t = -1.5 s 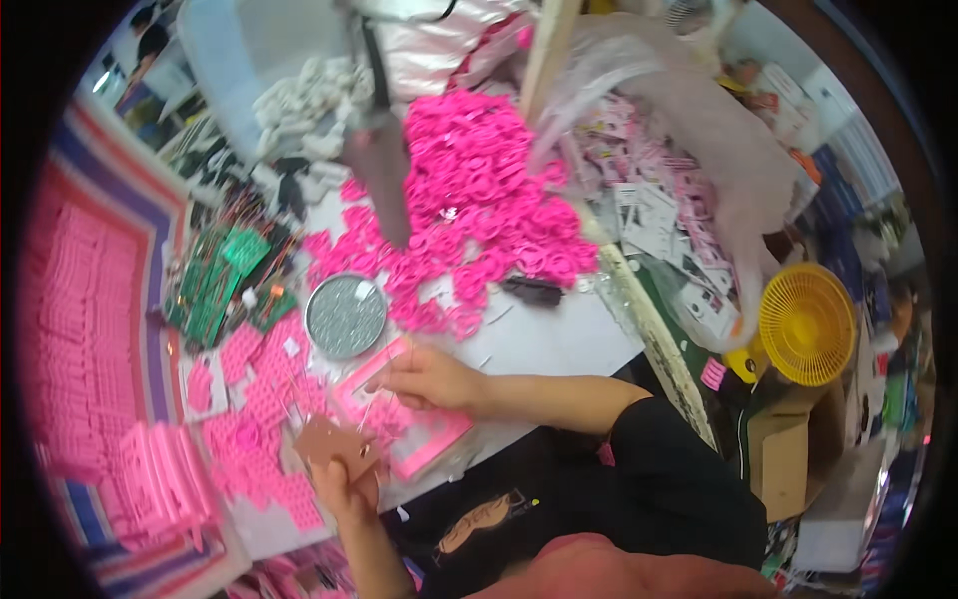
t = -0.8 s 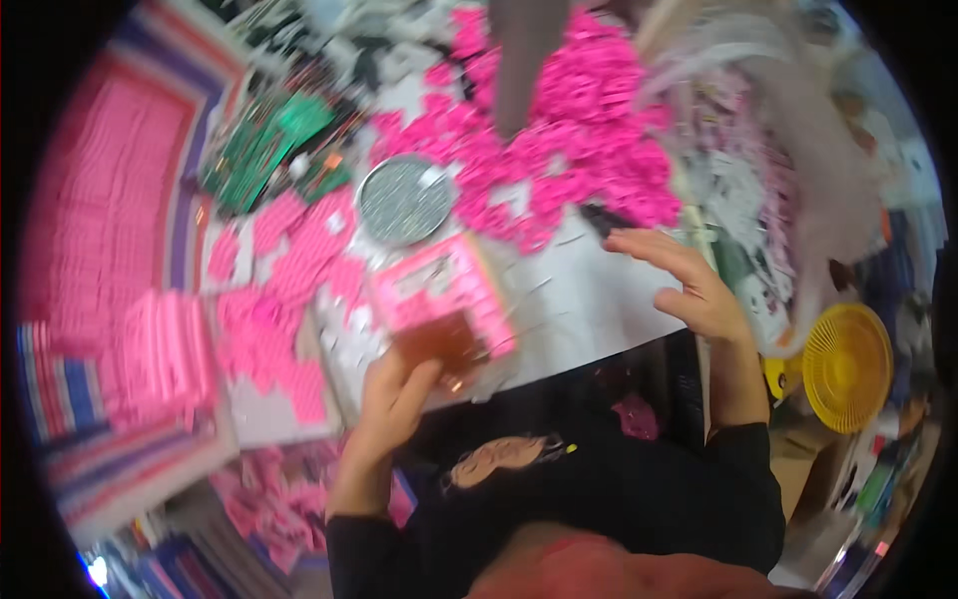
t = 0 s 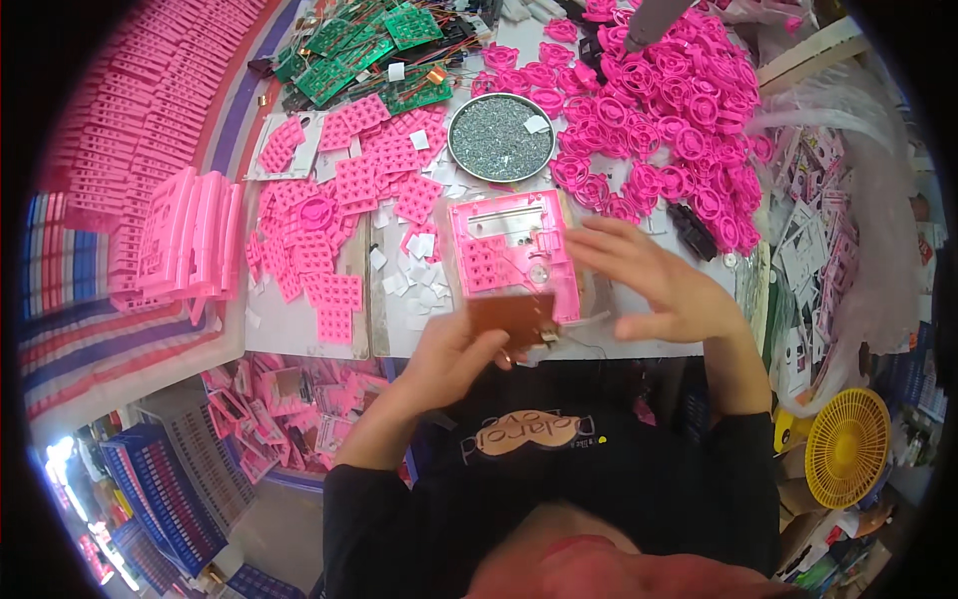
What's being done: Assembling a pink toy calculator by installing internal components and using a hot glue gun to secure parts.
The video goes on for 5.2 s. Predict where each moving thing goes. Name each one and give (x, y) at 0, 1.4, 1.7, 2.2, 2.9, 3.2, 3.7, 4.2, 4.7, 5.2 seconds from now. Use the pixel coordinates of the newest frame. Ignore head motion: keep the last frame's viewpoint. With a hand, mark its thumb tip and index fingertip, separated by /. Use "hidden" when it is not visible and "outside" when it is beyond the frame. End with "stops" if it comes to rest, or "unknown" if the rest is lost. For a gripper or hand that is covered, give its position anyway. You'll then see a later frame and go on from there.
brown circuit board with wires: (512, 320) (490, 259) stops
gray electric screwdriver: (659, 18) (659, 18) (659, 18) (659, 18) (659, 18) (694, 1) (615, 219) (608, 204) (579, 196) (658, 169)
left hand: (501, 339)/(527, 319) (502, 329)/(494, 287) (489, 316)/(488, 283) (501, 122)/(490, 119) (491, 278)/(482, 280) (491, 282)/(493, 277) (497, 288)/(493, 283) (520, 320)/(506, 289) (516, 316)/(506, 291) (486, 140)/(477, 139)
right hand: (590, 330)/(566, 275) (517, 306)/(497, 262) (515, 307)/(494, 260) (518, 309)/(495, 263) (575, 249)/(556, 222) (652, 27)/(658, 0) (512, 268)/(515, 223) (514, 230)/(519, 200) (488, 234)/(492, 209) (580, 194)/(579, 154)

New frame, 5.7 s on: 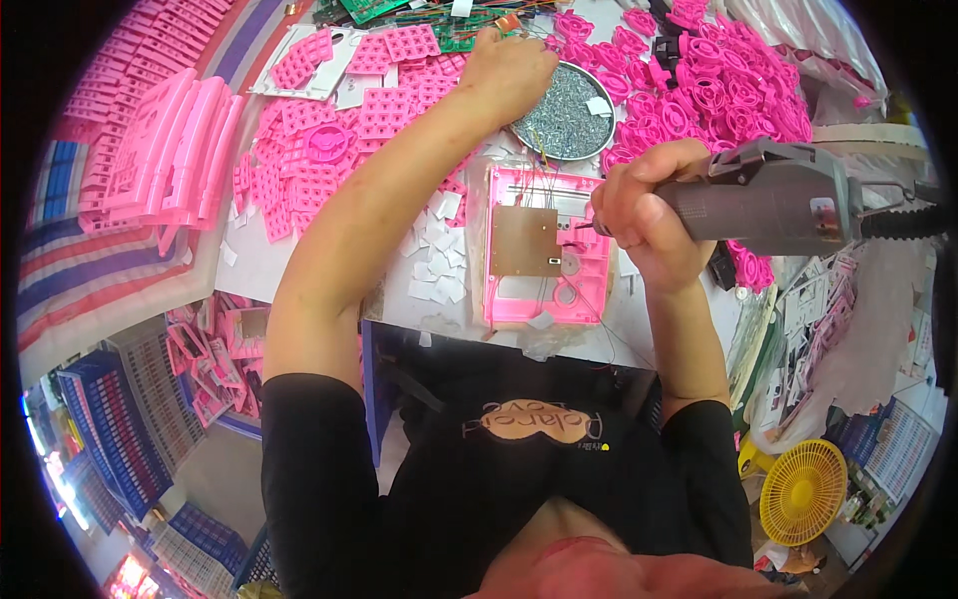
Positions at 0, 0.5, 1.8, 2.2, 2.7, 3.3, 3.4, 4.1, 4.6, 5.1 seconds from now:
gray electric screwdriver: (741, 202) (761, 273) (645, 279) (701, 284) (653, 187) (659, 148) (667, 144) (838, 101) stops
left hand: (546, 77)/(538, 73) (545, 272)/(547, 265) (496, 243)/(493, 231) (511, 281)/(510, 272) (514, 309)/(506, 300) (534, 328)/(544, 316) (542, 325)/(552, 315) (505, 273)/(501, 261) (514, 284)/(511, 274) (502, 290)/(503, 279)
right hand: (632, 208)/(642, 164) (670, 285)/(670, 227) (517, 295)/(533, 277) (559, 302)/(566, 256) (506, 206)/(525, 181) (510, 190)/(521, 139) (533, 186)/(547, 117) (532, 278)/(523, 264) (534, 281)/(538, 266) (536, 272)/(541, 264)

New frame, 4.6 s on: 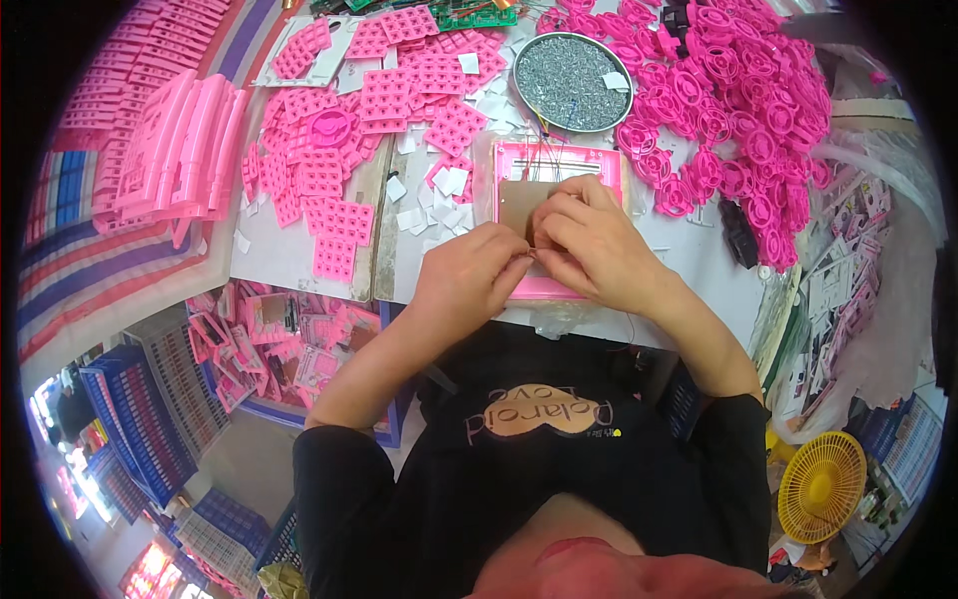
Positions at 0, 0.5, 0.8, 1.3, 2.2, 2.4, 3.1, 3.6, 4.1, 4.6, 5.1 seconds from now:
left hand: (524, 261)/(520, 250) (512, 267)/(512, 255) (515, 266)/(515, 258) (519, 267)/(516, 260) (513, 268)/(515, 257) (515, 265)/(512, 255) (513, 256)/(512, 249) (512, 258)/(516, 251) (493, 248)/(477, 235) (455, 253)/(450, 253) (523, 271)/(529, 257)
right hand: (544, 257)/(547, 241) (546, 247)/(551, 239) (544, 248)/(551, 239) (541, 249)/(549, 239) (543, 251)/(551, 243) (548, 247)/(548, 232) (537, 281)/(539, 267) (541, 284)/(534, 267) (546, 301)/(534, 277) (545, 292)/(522, 260) (560, 294)/(548, 263)

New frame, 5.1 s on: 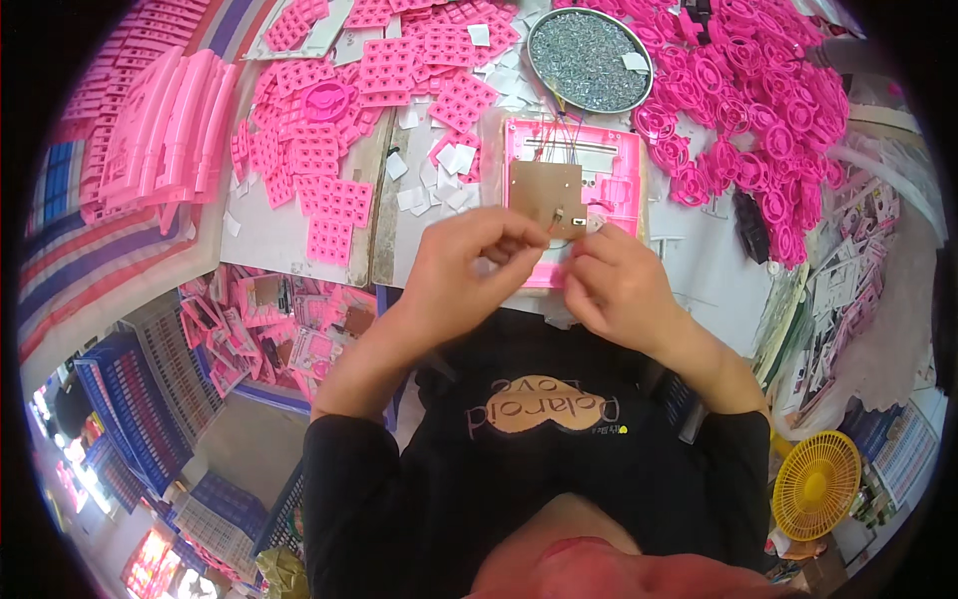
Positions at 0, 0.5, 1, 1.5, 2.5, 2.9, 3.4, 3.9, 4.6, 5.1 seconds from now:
left hand: (532, 259)/(539, 244) (511, 281)/(522, 257) (516, 289)/(528, 264) (570, 319)/(599, 292) (539, 138)/(525, 120) (546, 156)/(545, 146) (553, 170)/(553, 161) (550, 170)/(549, 162) (568, 174)/(566, 168) (569, 171)/(562, 157)
right hand: (569, 283)/(558, 251) (606, 273)/(608, 257) (600, 293)/(601, 278) (613, 299)/(608, 273) (567, 144)/(585, 144) (552, 222)/(541, 194) (572, 108)/(559, 95) (591, 152)/(589, 139) (592, 219)/(597, 216) (595, 210)/(598, 202)

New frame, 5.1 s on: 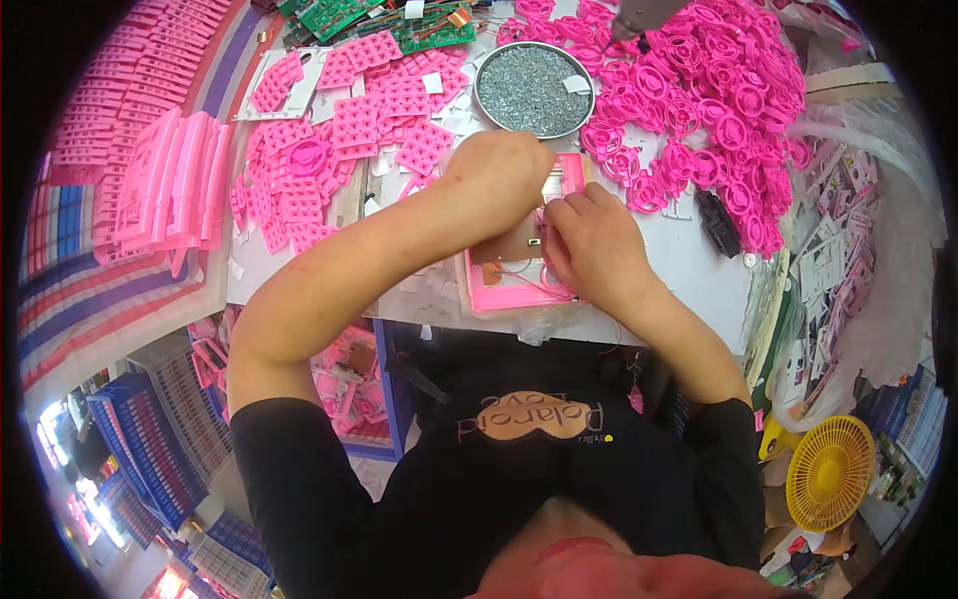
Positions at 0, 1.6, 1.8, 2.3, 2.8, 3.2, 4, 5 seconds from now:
left hand: (530, 197)/(521, 185) (528, 183)/(530, 173) (529, 182)/(534, 171) (540, 183)/(544, 173) (521, 164)/(508, 150) (518, 161)/(517, 151) (512, 190)/(514, 188) (506, 202)/(503, 197)
right hand: (556, 230)/(556, 222) (551, 225)/(548, 202) (553, 222)/(550, 203) (555, 230)/(547, 207) (567, 231)/(556, 212) (556, 191)/(549, 172) (524, 199)/(539, 185) (540, 217)/(528, 179)

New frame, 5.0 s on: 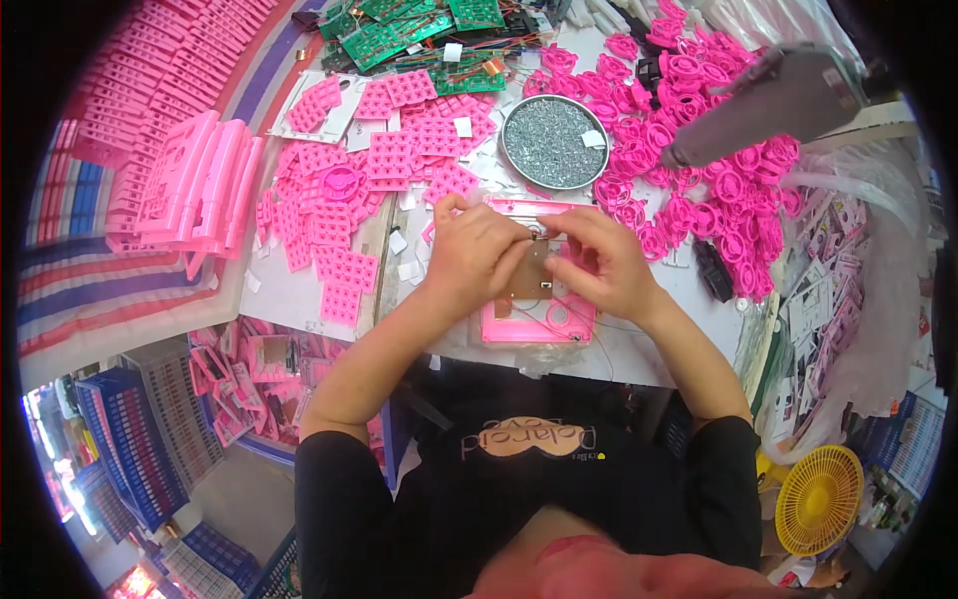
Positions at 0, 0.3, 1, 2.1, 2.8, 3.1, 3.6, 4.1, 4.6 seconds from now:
gray electric screwdriver: (771, 102) (771, 102) (771, 102) (771, 102) (771, 102) (771, 102) (760, 111) (750, 215) (715, 299)
white plastic holder: hidden hidden (587, 12) (527, 261) (521, 264) (529, 255) stops
left hand: (524, 245)/(522, 240) (514, 232)/(511, 226) (506, 231)/(505, 227) (509, 254)/(511, 244) (520, 251)/(515, 244) (528, 193)/(518, 189) (550, 152)/(544, 146) (545, 257)/(541, 248) (537, 300)/(535, 283)
right hand: (555, 261)/(547, 226) (559, 232)/(559, 206) (593, 31)/(608, 13) (555, 286)/(533, 244) (552, 288)/(544, 260) (635, 273)/(627, 221) (696, 140)/(685, 75) (650, 231)/(651, 166) (598, 331)/(594, 272)

